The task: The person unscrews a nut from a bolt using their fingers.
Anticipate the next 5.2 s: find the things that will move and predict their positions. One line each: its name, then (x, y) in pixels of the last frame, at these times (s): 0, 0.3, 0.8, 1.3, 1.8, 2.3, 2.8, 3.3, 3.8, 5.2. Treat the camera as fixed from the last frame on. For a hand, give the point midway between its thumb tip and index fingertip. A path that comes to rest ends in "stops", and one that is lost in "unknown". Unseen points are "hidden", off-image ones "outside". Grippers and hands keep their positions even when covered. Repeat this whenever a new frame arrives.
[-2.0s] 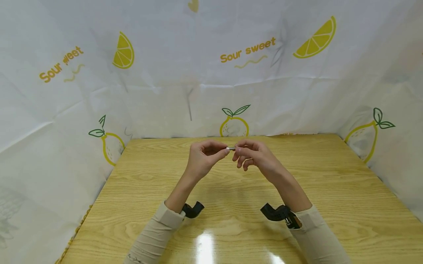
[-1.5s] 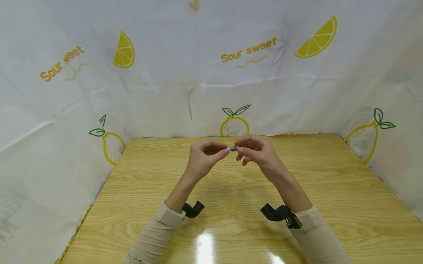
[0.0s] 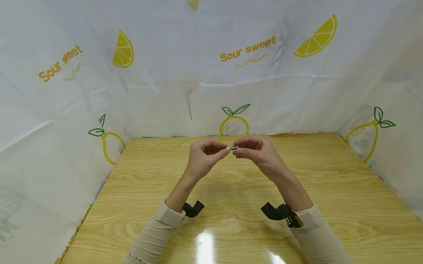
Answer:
small silver bolt: (231, 148) (230, 148) (231, 148) (231, 148) (231, 148) (231, 148) (231, 148) (231, 147) (232, 148) (225, 169)
left hand: (233, 150) (233, 150) (233, 150) (233, 150) (233, 150) (233, 150) (233, 150) (233, 150) (232, 150) (228, 169)

